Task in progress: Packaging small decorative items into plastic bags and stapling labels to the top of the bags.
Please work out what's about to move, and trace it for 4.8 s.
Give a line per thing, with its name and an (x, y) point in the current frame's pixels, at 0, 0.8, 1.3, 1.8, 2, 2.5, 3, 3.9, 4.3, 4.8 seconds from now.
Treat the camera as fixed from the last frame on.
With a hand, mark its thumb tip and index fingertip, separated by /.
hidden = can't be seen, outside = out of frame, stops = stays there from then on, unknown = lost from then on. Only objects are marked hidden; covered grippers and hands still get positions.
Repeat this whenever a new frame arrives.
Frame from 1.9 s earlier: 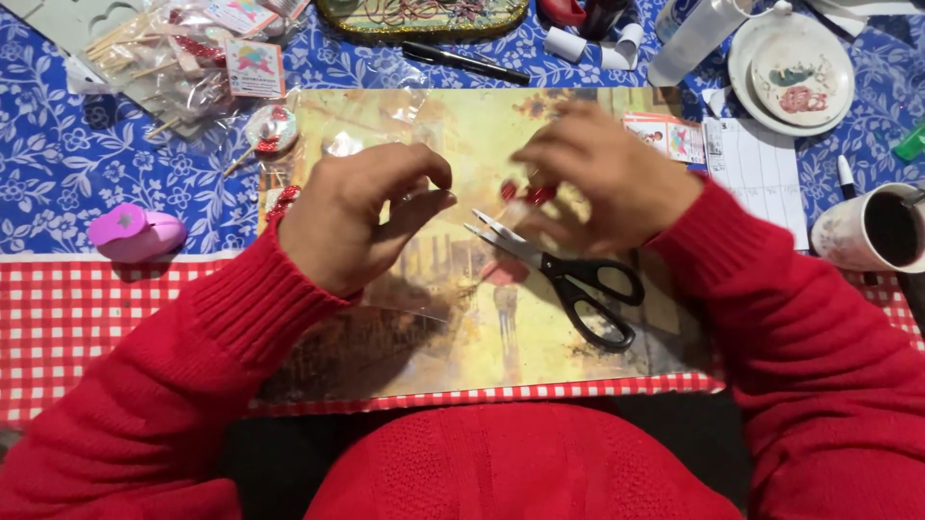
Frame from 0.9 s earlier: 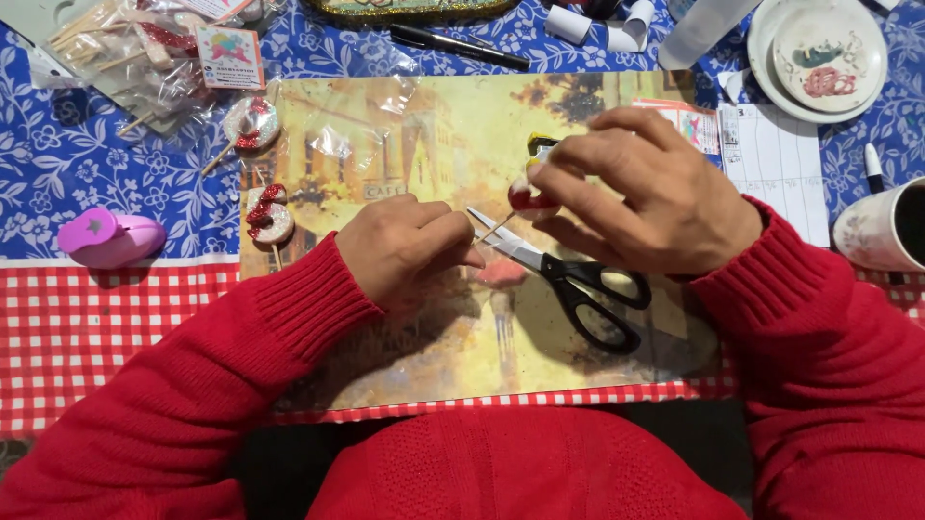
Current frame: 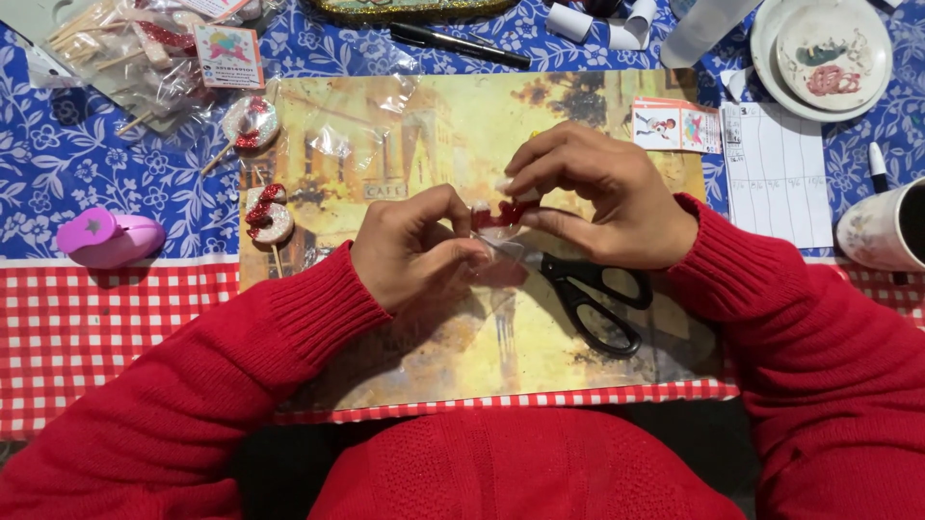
red and white glitter number candle on a stick: (500, 217) (488, 240) (459, 260) (455, 274) (480, 254) (491, 218) (491, 239) (478, 263) (481, 237) (468, 239)
small clear plastic bag: (462, 277) (460, 282) (452, 282) (451, 286) (467, 270) (484, 237) (481, 253) (474, 265) (475, 249) (470, 240)
left hand: (480, 244)/(461, 236) (473, 233)/(458, 228) (468, 218)/(451, 216) (467, 217)/(457, 209) (466, 219)/(460, 187) (473, 262)/(480, 219) (480, 263)/(486, 223) (474, 241)/(481, 230) (459, 216)/(462, 207) (435, 207)/(439, 176)
right hand: (525, 220)/(511, 188) (511, 241)/(497, 209) (490, 245)/(486, 223) (488, 262)/(483, 241) (502, 228)/(501, 220) (512, 202)/(518, 184) (514, 204)/(513, 207) (518, 209)/(521, 180) (514, 218)/(533, 198) (514, 219)/(507, 200)

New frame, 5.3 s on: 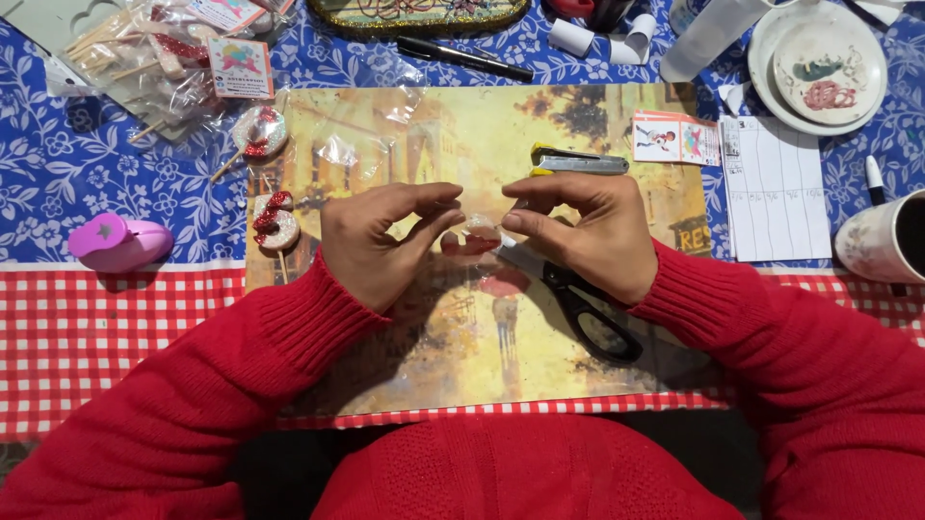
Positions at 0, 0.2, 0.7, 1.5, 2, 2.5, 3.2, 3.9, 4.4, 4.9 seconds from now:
red and white glitter number candle on a stick: (478, 235) (457, 221) (475, 236) (470, 257) (463, 257) (461, 260) stops
small clear plastic bag: (477, 241) (465, 228) (474, 243) (466, 263) (462, 261) (458, 264) stops
printed paper label with orange border: (676, 140) (676, 140) (676, 140) (676, 140) (676, 140) (662, 133) (646, 136) (639, 116) (623, 100) (617, 84)
left hand: (454, 212)/(453, 187) (446, 199)/(442, 187) (459, 220)/(456, 205) (467, 221)/(462, 210) (465, 217)/(470, 215) stops
right hand: (514, 220)/(510, 197) (514, 219)/(509, 199) (502, 225)/(492, 199) (501, 225)/(500, 233) (512, 211)/(512, 229) (680, 147)/(672, 103) (671, 164)/(650, 95) (660, 136)/(659, 100) (632, 106)/(649, 100) (628, 96)/(643, 67)

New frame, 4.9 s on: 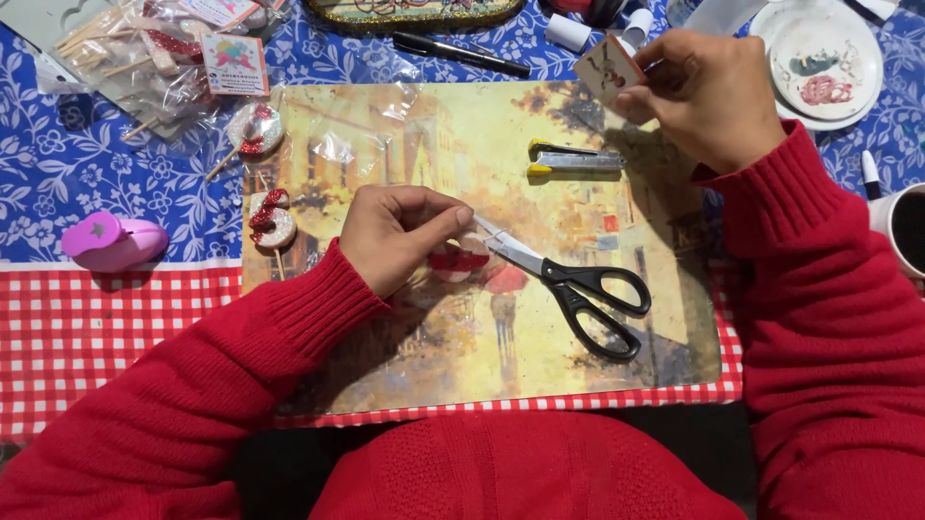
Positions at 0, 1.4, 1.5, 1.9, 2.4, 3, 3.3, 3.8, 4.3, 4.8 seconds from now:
red and white glitter number candle on a stick: (458, 260) (471, 267) (468, 266) (470, 267) (469, 273) (467, 280) (465, 281) (466, 279) (466, 280) (460, 262)
small clear plastic bag: (455, 264) (468, 273) (465, 272) (467, 273) (467, 278) (464, 285) (463, 285) (463, 284) (463, 284) (458, 268)
printed paper label with orange border: (614, 78) (513, 203) (513, 201) (513, 202) (501, 205) (501, 210) (502, 210) (515, 203) (514, 207) (578, 127)
left hand: (462, 217)/(467, 213) (469, 227)/(480, 218) (466, 224)/(476, 216) (468, 228)/(479, 220) (470, 234)/(483, 227) (473, 240)/(486, 238) (474, 240)/(486, 238) (474, 240)/(487, 231) (472, 246)/(484, 234) (466, 223)/(481, 218)
right hand: (625, 90)/(640, 61) (524, 207)/(504, 158) (525, 211)/(503, 162) (525, 213)/(493, 157) (510, 244)/(487, 152) (501, 264)/(488, 155) (512, 254)/(489, 156) (527, 244)/(505, 149) (522, 243)/(506, 178) (561, 164)/(563, 100)

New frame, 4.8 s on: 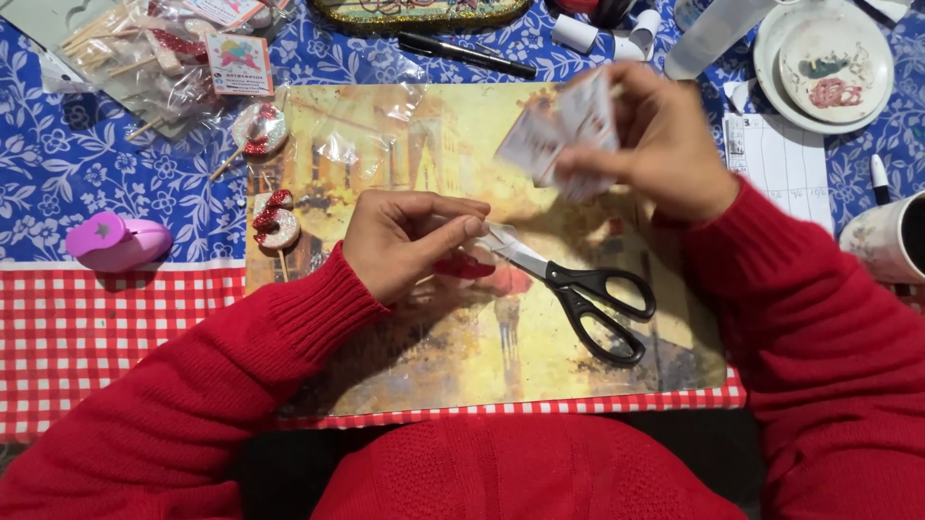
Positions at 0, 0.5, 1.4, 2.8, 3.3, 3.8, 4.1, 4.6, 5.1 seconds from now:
red and white glitter number candle on a stick: (464, 264) (463, 264) (467, 264) (469, 269) (470, 271) (470, 277) (470, 275) (474, 281) (474, 285)
small clear plastic bag: (461, 270) (460, 269) (464, 270) (467, 275) (467, 277) (467, 284) (466, 284) (468, 290) (467, 295)
printed paper label with orange border: (582, 130) (623, 83) (587, 129) (491, 164) (488, 203) (490, 234) (499, 229) (507, 226) (505, 233)
printed paper label with white back: (532, 144) (599, 98) (663, 93) stops
right hand: (565, 167)/(567, 103) (646, 71)/(677, 38) (615, 136)/(611, 105) (508, 244)/(495, 158) (526, 225)/(519, 185) (511, 227)/(503, 199) (511, 234)/(515, 220) (509, 242)/(504, 201) (507, 250)/(500, 210)

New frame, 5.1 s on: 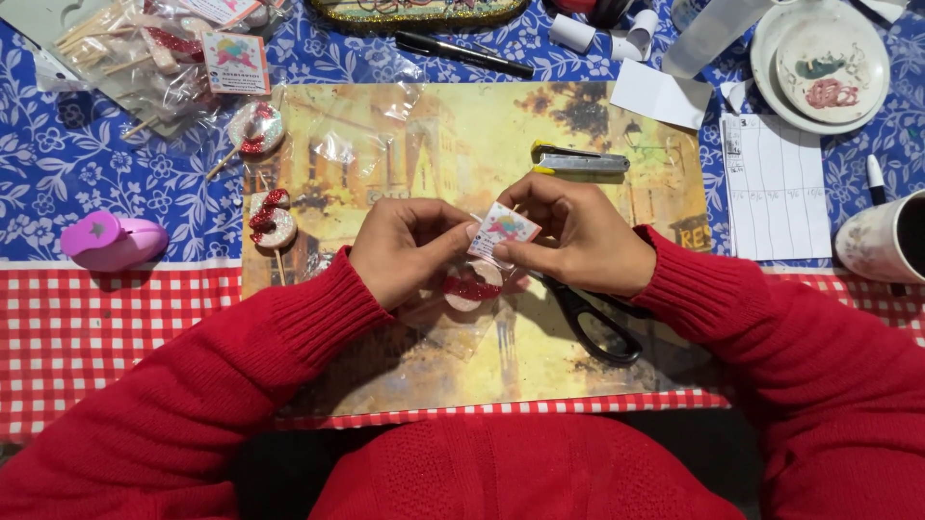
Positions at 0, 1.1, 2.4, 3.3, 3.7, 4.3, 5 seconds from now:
red and white glitter number candle on a stick: (471, 286) (480, 293) (470, 298) (466, 305) (478, 306) (469, 305) (469, 293)
small clear plastic bag: (464, 296) (470, 303) (460, 308) (456, 314) (464, 317) (457, 317) (456, 306)
printed paper label with orange border: (503, 234) (505, 238) (491, 241) (497, 256) (510, 272) (499, 255) (510, 245)
small yellow and metal stapler: (580, 162) (580, 162) (558, 164) (546, 203) (515, 233) (539, 214) (555, 255)
left hand: (471, 231)/(479, 232) (474, 239)/(483, 248) (475, 256)/(477, 253) (479, 269)/(484, 261) (481, 286)/(494, 272) (475, 262)/(481, 255) (495, 249)/(497, 243)
right hand: (504, 252)/(498, 211) (504, 251)/(493, 226) (563, 221)/(560, 146) (554, 219)/(554, 193) (530, 235)/(522, 229) (558, 198)/(530, 199) (549, 290)/(527, 231)

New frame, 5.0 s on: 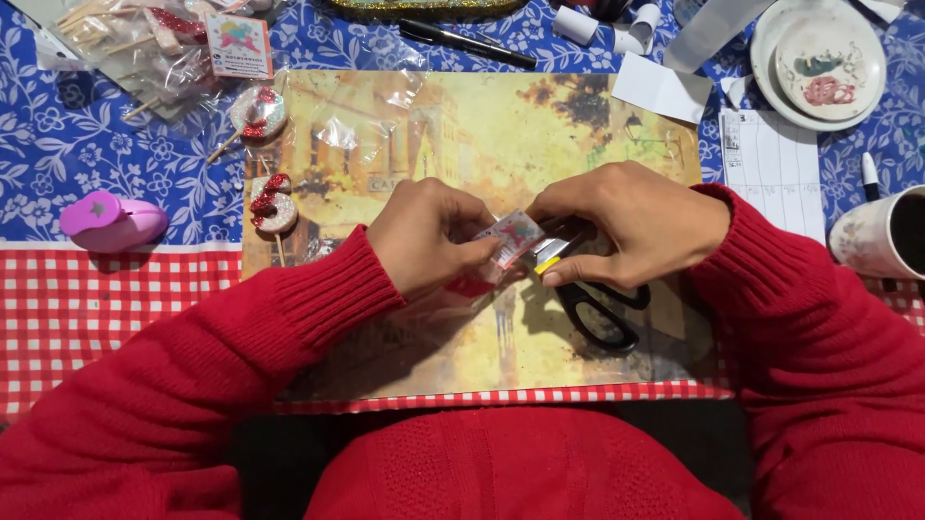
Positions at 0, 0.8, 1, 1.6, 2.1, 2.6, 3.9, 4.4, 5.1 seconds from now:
red and white glitter number candle on a stick: (468, 287) (474, 286) (473, 287) (478, 290) hidden hidden (487, 276) (483, 275) (494, 289)
small clear plastic bag: (455, 300) (461, 302) (460, 303) (463, 308) (465, 323) hidden (476, 283) (472, 286) (476, 304)
printed paper label with orange border: (510, 240) (518, 239) (518, 234) (523, 239) (517, 258) (520, 257) (519, 230) (525, 231) (540, 257)
small yellow and metal stapler: (556, 250) (533, 262) (529, 256) (533, 263) (518, 272) hidden (557, 214) (578, 180) (549, 181)
black-handled scissors: (574, 293) (574, 293) (574, 293) (574, 293) (574, 293) (594, 333) (569, 288) stops
left hand: (496, 244)/(497, 237) (502, 244)/(505, 233) (500, 241)/(502, 228) (501, 252)/(506, 231) (502, 262)/(496, 238) (510, 266)/(494, 234) (488, 234)/(489, 223) (482, 234)/(487, 223) (502, 247)/(525, 204)
right hand: (550, 286)/(528, 226) (528, 292)/(507, 228) (524, 289)/(512, 233) (530, 301)/(499, 251) (526, 298)/(508, 254) (531, 270)/(517, 244) (539, 250)/(528, 228) (567, 209)/(553, 176) (553, 201)/(544, 184)

